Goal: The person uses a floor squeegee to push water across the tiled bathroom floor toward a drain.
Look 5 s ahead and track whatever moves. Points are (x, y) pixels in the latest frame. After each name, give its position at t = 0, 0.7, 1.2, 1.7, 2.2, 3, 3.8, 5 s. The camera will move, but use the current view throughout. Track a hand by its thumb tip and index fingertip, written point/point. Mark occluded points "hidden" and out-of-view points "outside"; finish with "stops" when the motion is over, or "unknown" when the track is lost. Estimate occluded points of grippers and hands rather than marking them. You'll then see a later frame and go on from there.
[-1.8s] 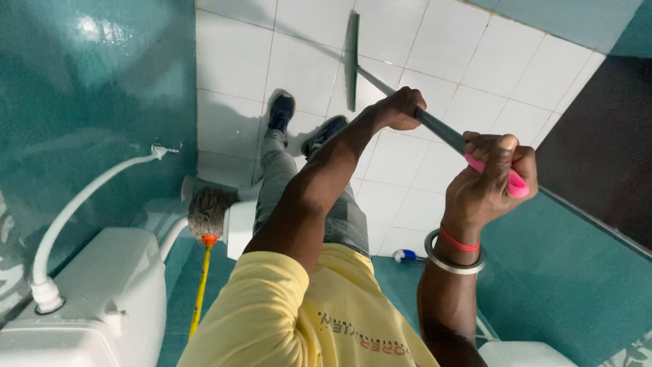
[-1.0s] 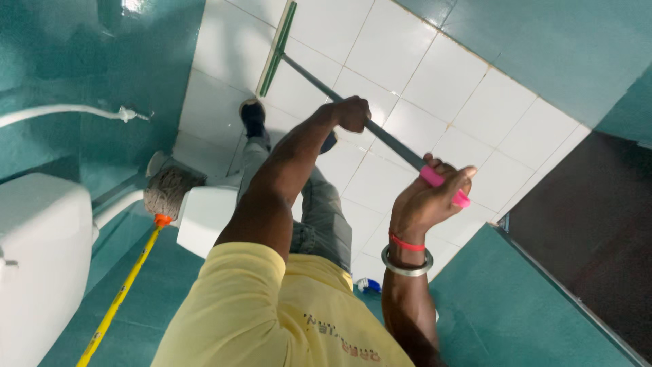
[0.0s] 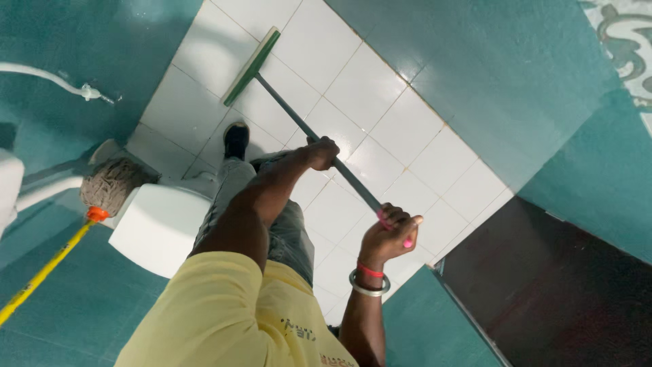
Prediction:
green floor squeegee with grey pole and pink grip: (304, 126) (254, 82) (224, 53) (211, 17) (281, 88) (407, 278) (475, 324) (451, 289)
left hand: (331, 164)/(327, 162) (303, 120)/(306, 112) (277, 105)/(282, 98) (264, 83)/(267, 76) (314, 149)/(316, 145) (350, 272)/(350, 258) (423, 294)/(427, 288) (396, 249)/(401, 242)
right hand: (421, 223)/(397, 229) (328, 159)/(315, 173) (246, 109)/(243, 128) (201, 104)/(214, 115) (347, 237)/(330, 231) outside (483, 366)/outside (470, 337)/(461, 330)

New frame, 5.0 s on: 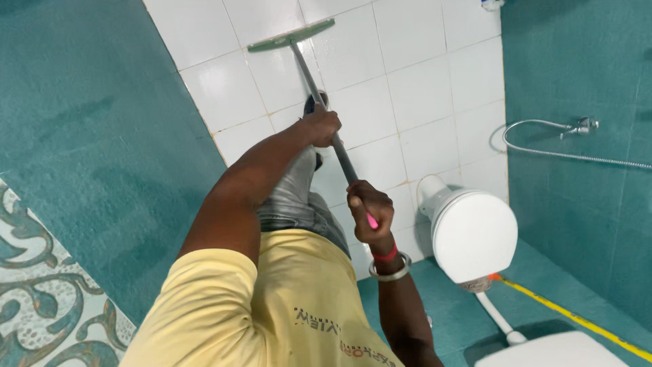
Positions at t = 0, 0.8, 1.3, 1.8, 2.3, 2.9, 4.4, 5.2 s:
green floor squeegee with grey pole and pink grip: (318, 100) (304, 76) outside outside (299, 40) (338, 155) (281, 29) (303, 18)
left hand: (341, 143)/(330, 133) (321, 111)/(310, 105) (293, 65)/(284, 49) (292, 70)/(279, 58) (303, 109)/(296, 93) (342, 210)/(335, 192) outside outside
right hand: (354, 194)/(357, 212) (338, 212)/(337, 205) (301, 104)/(309, 120) (315, 79)/(304, 88) (343, 143)/(329, 156) (415, 282)/(378, 281) outside outside

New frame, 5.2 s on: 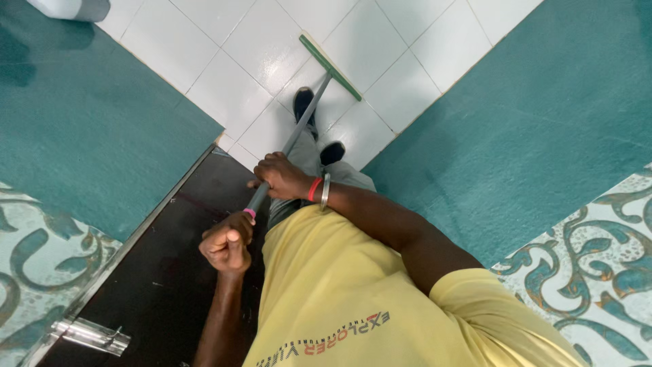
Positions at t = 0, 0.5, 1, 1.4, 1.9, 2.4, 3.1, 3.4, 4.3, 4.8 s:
green floor squeegee with grey pole and pink grip: (292, 140) (282, 137) (277, 139) (274, 142) (269, 156) (329, 124) (312, 131) (331, 108) (426, 18) outside
left hand: (233, 232)/(242, 244) (204, 227)/(222, 247) (192, 229)/(212, 247) (191, 228)/(215, 244) (188, 248)/(208, 270) (273, 190)/(285, 210) (211, 226)/(245, 226) (244, 163)/(264, 191) (350, 45)/(361, 88) outside
right hand: (253, 186)/(265, 180) (265, 196)/(255, 196) (256, 201)/(243, 201) (258, 201)/(249, 197) (239, 218)/(248, 208) (307, 169)/(306, 164) (265, 193)/(269, 189) (292, 159)/(294, 153) (373, 82)/(380, 80) outside

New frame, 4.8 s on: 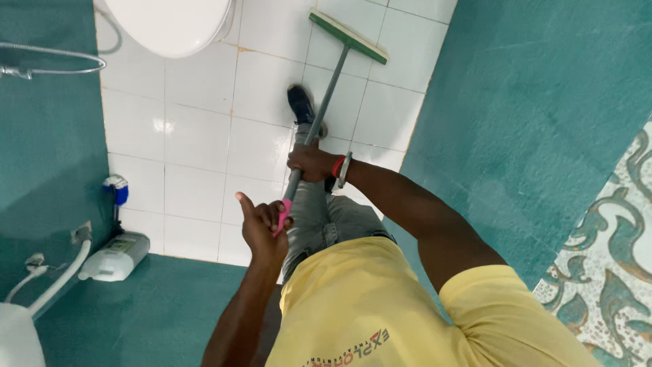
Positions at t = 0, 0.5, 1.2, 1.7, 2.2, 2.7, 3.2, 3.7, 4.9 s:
green floor squeegee with grey pole and pink grip: (313, 133) outside (397, 40) (394, 124) (337, 244) outside outside outside (250, 363)
left hand: (230, 200)/(259, 226) outside/(232, 4) (369, 104)/(365, 116) (366, 236)/(357, 223) (375, 354)/(355, 349) outside outside outside (245, 310)/(253, 315)
right hand: (302, 175)/(300, 172) (288, 45)/(298, 42) (371, 88)/(375, 86) (369, 164)/(370, 160) (359, 232)/(355, 227) outside outside outside outside

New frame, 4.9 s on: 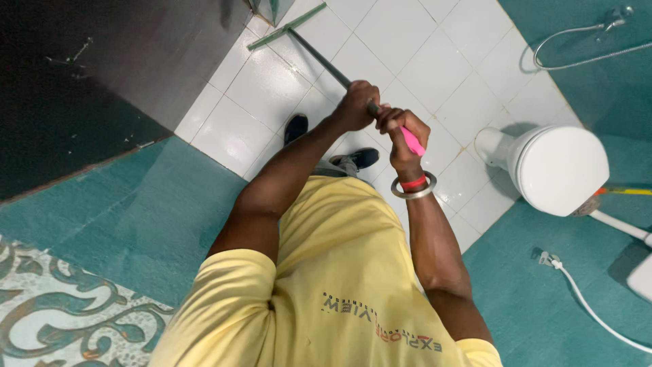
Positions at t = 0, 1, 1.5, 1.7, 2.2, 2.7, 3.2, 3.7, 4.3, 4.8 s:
green floor squeegee with grey pole and pink grip: (341, 79) (402, 101) (439, 139) (451, 141) (380, 123) (455, 138) (422, 102) (425, 83) (516, 149) (481, 129)
left hand: (391, 105)/(375, 105) (422, 119)/(410, 106) (439, 153)/(441, 144) (448, 154)/(450, 147) (371, 144)/(369, 134) (460, 146)/(450, 148) (395, 95)/(387, 103) (398, 85)/(397, 92) (528, 171)/(518, 173) (470, 154)/(468, 146)
right hand: (393, 120)/(391, 130) (474, 148)/(469, 157) (545, 184)/(539, 195) (569, 197)/(549, 194) (439, 195)/(445, 200) (597, 191)/(567, 190) (527, 62)/(507, 85) (514, 29)/(512, 47) outside/(651, 202) (610, 220)/(586, 226)

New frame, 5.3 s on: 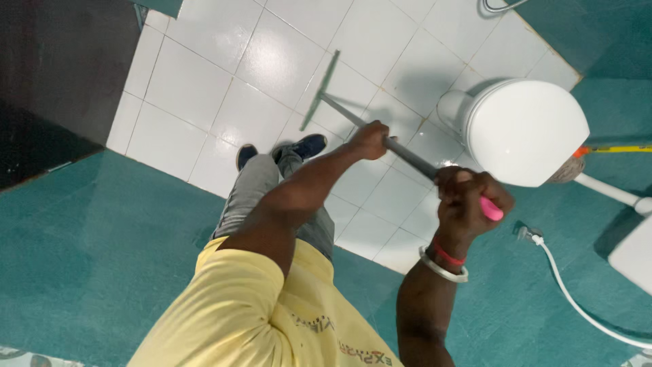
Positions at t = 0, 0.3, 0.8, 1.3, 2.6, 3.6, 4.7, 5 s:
green floor squeegee with grey pole and pink grip: (362, 124) (384, 127) outside outside outside outside outside outside
left hand: (394, 140)/(382, 143) (415, 153)/(402, 155) (305, 4)/(292, 6) outside outside outside outside (413, 18)/(394, 9)
right hand: (468, 173)/(461, 200) (467, 222)/(459, 228) (358, 33)/(350, 55) outside outside outside (468, 3)/(440, 22) (512, 35)/(488, 53)

